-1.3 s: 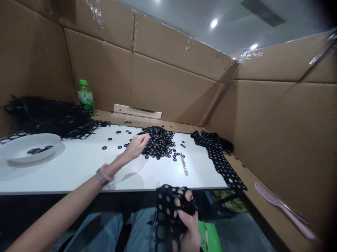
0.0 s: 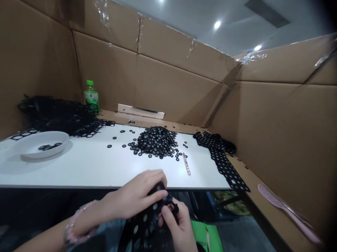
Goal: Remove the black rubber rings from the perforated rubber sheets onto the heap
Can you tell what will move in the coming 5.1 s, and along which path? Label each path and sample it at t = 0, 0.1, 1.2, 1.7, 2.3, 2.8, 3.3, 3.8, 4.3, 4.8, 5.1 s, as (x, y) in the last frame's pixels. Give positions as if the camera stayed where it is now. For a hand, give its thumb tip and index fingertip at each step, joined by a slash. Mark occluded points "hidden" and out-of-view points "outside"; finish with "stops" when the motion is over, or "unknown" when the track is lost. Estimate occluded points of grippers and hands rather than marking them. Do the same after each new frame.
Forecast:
black perforated rubber sheet: (149, 223) (149, 225) (160, 214) (168, 200) (177, 184) (177, 173) (165, 174) (168, 171) (170, 176) (169, 177) (167, 173)
left hand: (166, 190)/(162, 194) (165, 190)/(161, 191) (172, 178)/(159, 179) (157, 143)/(154, 154) (163, 135)/(160, 139) (177, 175)/(166, 173) (153, 153)/(151, 164) (165, 164)/(161, 171) (142, 144)/(140, 157) (159, 130)/(159, 131) (169, 144)/(170, 157)
right hand: (166, 208)/(161, 201) (167, 206)/(162, 200) (176, 194)/(175, 193) unknown

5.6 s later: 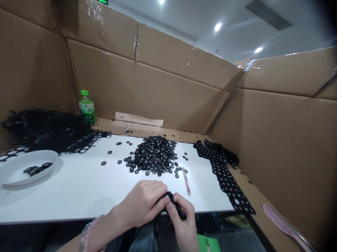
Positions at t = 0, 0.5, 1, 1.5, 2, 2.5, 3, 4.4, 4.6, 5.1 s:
black perforated rubber sheet: (165, 228) (162, 215) (170, 220) (165, 219) (164, 221) (163, 213) (163, 212) (162, 223) (165, 216) (164, 220)
left hand: (168, 196)/(160, 203) (163, 183)/(154, 196) (160, 140)/(157, 143) (174, 196)/(163, 198) (169, 197)/(161, 196) (170, 186)/(161, 198) (168, 185)/(157, 197) (159, 144)/(159, 147) (166, 153)/(167, 156) (169, 201)/(175, 199)
right hand: (170, 204)/(171, 199) (172, 202)/(170, 196) (183, 198)/(180, 189) (174, 195)/(174, 187) (174, 195)/(169, 189) (171, 196)/(175, 194) (170, 195)/(173, 189) (178, 206)/(174, 191) (172, 200)/(173, 191) (175, 202)/(176, 195)

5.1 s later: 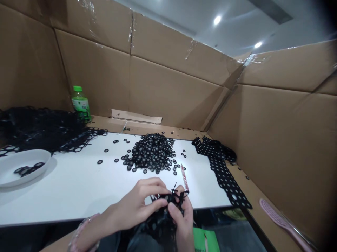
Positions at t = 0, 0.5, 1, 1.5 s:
black perforated rubber sheet: (161, 220) (163, 216) (165, 209) (168, 216)
left hand: (166, 201)/(172, 199) (152, 139)/(151, 144) (167, 183)/(162, 185) (170, 198)/(165, 203)
right hand: (172, 202)/(174, 194) (182, 199)/(179, 191) (174, 197)/(180, 187) (172, 202)/(183, 194)

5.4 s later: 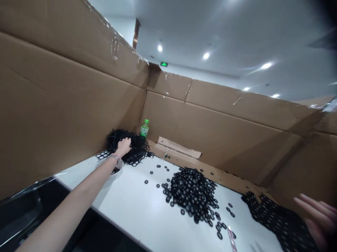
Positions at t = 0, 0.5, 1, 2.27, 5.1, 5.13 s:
black perforated rubber sheet: (126, 146) (161, 123) (171, 219) (183, 226) hidden hidden
left hand: (135, 144)/(133, 140) (152, 123)/(152, 124) (167, 188)/(164, 188) (174, 177)/(176, 179) unknown

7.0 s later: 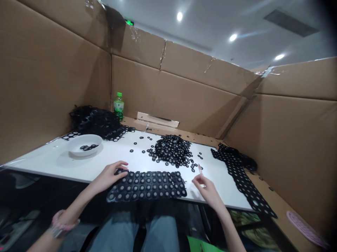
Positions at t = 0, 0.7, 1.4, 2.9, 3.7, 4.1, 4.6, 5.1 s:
slim pink hand tool: (202, 174) (203, 172) (207, 173) (153, 171) (148, 145) (146, 156) (144, 157) (149, 156)
left hand: (128, 171)/(128, 166) (126, 168)/(127, 165) (127, 168)/(124, 173) (124, 161)/(116, 170) (124, 166)/(121, 170) (124, 165)/(118, 171) (122, 165)/(119, 170) (123, 163)/(120, 169)
right hand: (194, 179)/(195, 182) (206, 178)/(205, 179) (209, 178)/(207, 171) (162, 174)/(160, 175) (146, 141)/(144, 144) (131, 156)/(137, 159) (128, 161)/(133, 163) (133, 156)/(139, 160)

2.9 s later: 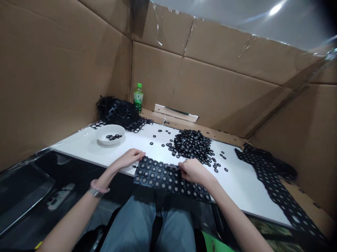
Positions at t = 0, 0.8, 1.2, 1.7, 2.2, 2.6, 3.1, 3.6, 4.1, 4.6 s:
slim pink hand tool: (175, 167) (171, 140) (168, 151) (167, 152) (171, 152) (176, 155) (172, 155) (177, 155) (178, 157) (173, 156)
left hand: (147, 154)/(140, 162) (147, 158)/(143, 162) (147, 158)/(141, 163) (145, 157)/(142, 162) (145, 156)/(143, 161) (155, 158)/(150, 161) (152, 160)/(149, 164) (152, 159)/(149, 164) (158, 162)/(153, 167) (157, 162)/(154, 166)
right hand: (185, 171)/(182, 172) (170, 135)/(167, 139) (154, 150)/(159, 153) (151, 154)/(156, 157) (156, 150)/(162, 154) (167, 147)/(167, 152) (156, 156)/(161, 160) (161, 154)/(166, 158) (162, 159)/(167, 162) (159, 160)/(164, 164)

